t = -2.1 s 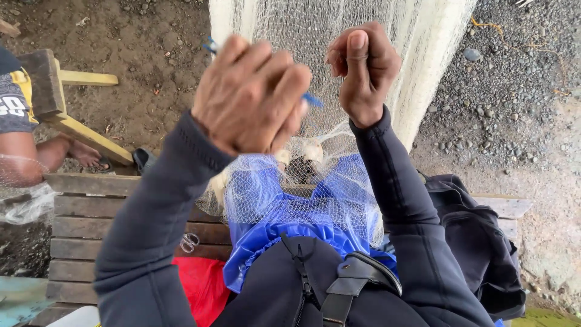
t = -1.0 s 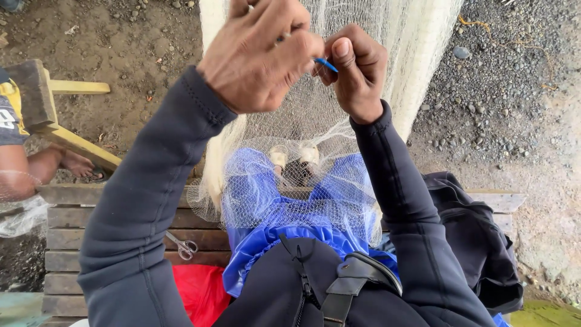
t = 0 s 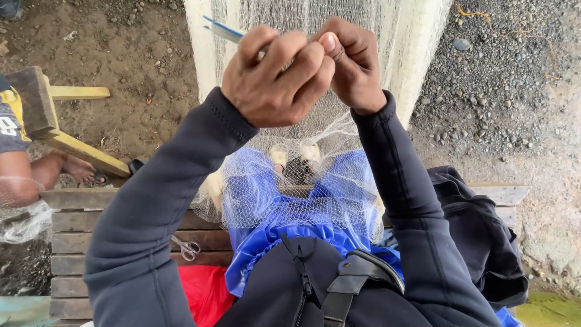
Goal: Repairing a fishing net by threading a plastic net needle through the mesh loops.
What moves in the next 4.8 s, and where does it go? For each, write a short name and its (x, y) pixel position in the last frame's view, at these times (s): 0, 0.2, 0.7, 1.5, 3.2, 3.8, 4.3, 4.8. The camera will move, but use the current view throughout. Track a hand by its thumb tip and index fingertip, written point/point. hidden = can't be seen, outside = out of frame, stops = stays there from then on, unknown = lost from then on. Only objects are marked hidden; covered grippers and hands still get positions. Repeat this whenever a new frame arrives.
blue plastic net needle: (259, 50) (253, 41) (333, 111) (297, 120) (281, 43) (287, 161) (259, 62) (262, 48)
white fishing net: (313, 118) (316, 113) (302, 100) (307, 88) (314, 119) (302, 102) (306, 109) (307, 107)
left hand: (315, 61)/(320, 59) (316, 43)/(310, 44) (357, 175)/(361, 168) (322, 116)/(309, 105) (314, 59)/(350, 74) (333, 164)/(338, 145) (265, 54)/(277, 55) (274, 44)/(275, 38)
right hand: (325, 39)/(320, 59) (324, 37)/(317, 58) (325, 41)/(313, 60) (321, 37)/(307, 52) (310, 60)/(321, 75) (333, 45)/(314, 57) (335, 39)/(319, 52) (337, 38)/(317, 48)

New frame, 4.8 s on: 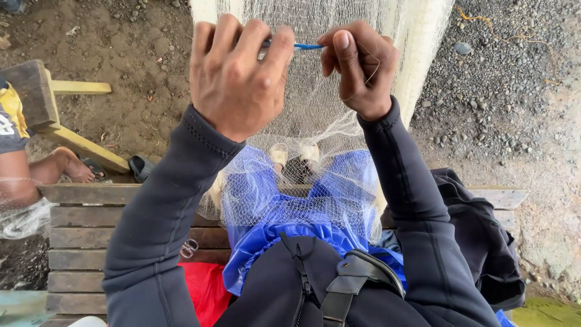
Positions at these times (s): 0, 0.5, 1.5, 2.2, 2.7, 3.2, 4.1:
blue plastic net needle: (268, 45) (310, 53) (279, 8) (279, 77) (255, 98) (296, 157) (225, 45)
left hand: (280, 41)/(280, 35) (309, 69)/(320, 40) (282, 34)/outside (297, 71)/(277, 44) (283, 86)/(302, 67) (298, 146)/(325, 109) (265, 39)/(299, 14)
right hand: (342, 37)/(322, 46) (340, 37)/(327, 52) (318, 25)/(313, 46) (310, 42)/(303, 43) (302, 53)/(295, 50) (310, 46)/(298, 53) (303, 60)/(300, 64)

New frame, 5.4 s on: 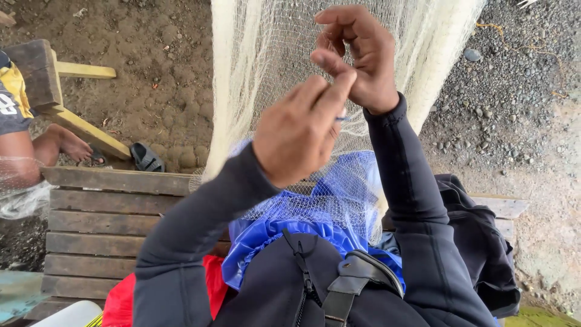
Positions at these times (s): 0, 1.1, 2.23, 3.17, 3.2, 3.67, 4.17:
blue plastic net needle: (336, 119) (277, 10) (344, 86) (251, 67) (247, 66) (292, 46) outside
white fishing net: (304, 77) (320, 92) (319, 76) (324, 106) (323, 106) stops
left hand: (336, 108)/(350, 69) outside/(294, 11) (366, 139)/(370, 139) unknown
right hand: (317, 50)/(322, 23) (365, 44)/(343, 46) (365, 39)/(341, 45) (325, 48)/(322, 50) (324, 47)/(322, 50) (316, 44)/(321, 55) (325, 36)/(324, 40)

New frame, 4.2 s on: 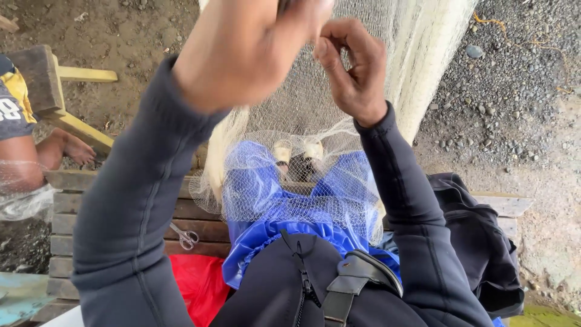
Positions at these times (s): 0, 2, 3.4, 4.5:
blue plastic net needle: (284, 5) hidden (320, 118) (311, 125)
white fishing net: (316, 109) (310, 111) (298, 87) (302, 88)
right hand: (321, 40)/(320, 44) (316, 80)/(313, 61) (317, 49)/(316, 41) (324, 45)/(319, 36)

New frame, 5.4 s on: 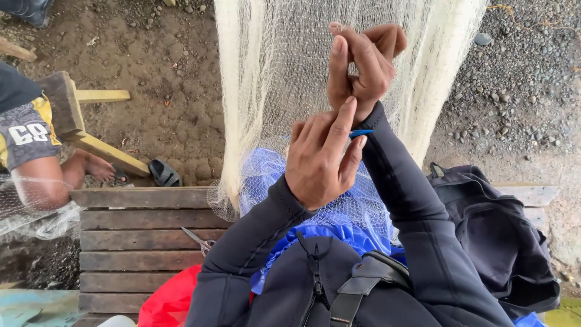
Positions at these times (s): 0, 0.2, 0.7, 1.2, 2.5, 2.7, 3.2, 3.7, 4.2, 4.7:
blue plastic net needle: (349, 135) (335, 131) (301, 50) (310, 47) (317, 41) (320, 42) (323, 43) (349, 31) (270, 90) (301, 139)
white fishing net: (316, 93) (317, 87) (318, 99) (321, 97) (322, 104) (324, 104) (323, 107) (324, 113) (319, 107) (313, 92)
left hand: (363, 138)/(352, 100) (338, 130)/(341, 101) (297, 54)/(295, 54) (306, 53)/(307, 49) (305, 24)/(309, 28) (311, 23)/(312, 25) (311, 21)/(317, 19) (360, 31)/(351, 21) (277, 94)/(274, 66) (321, 135)/(321, 104)
right hand: (340, 40)/(331, 32) (350, 38)/(336, 38) (344, 47)/(328, 54) (343, 49)/(327, 53) (339, 47)/(331, 59) (340, 50)/(328, 57) (338, 53)/(321, 59) (340, 53)/(336, 76) (314, 44)/(304, 44) (324, 59)/(313, 57)

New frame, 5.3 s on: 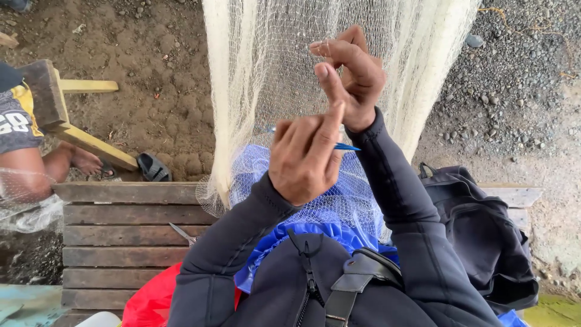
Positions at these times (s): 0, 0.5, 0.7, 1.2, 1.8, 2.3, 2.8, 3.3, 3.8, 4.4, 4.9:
blue plastic net needle: (313, 140) (320, 134) (320, 134) (259, 82) (287, 38) (288, 34) (311, 41) (350, 46) (284, 25) (310, 70) (295, 30)
white fishing net: (310, 95) (301, 90) (299, 91) (308, 109) (317, 107) (316, 105) (318, 105) (320, 125) (314, 112) (317, 128) (306, 114)
left hand: (339, 140)/(339, 104) (343, 133)/(348, 95) (343, 133)/(347, 94) (271, 86)/(269, 57) (283, 28)/(280, 35) (290, 28)/(280, 30) (321, 48)/(321, 30) (347, 51)/(361, 37) (332, 25)/(318, 28) (342, 93)/(336, 53) (337, 34)/(367, 18)
right hand: (321, 66)/(318, 57) (321, 63)/(309, 49) (317, 59)/(309, 50) (351, 53)/(323, 57) (352, 52)/(325, 53) (340, 52)/(319, 46) (348, 54)/(322, 57) (339, 58)/(334, 83) (339, 58)/(326, 78) (329, 57)/(311, 65) (316, 45)/(323, 75)

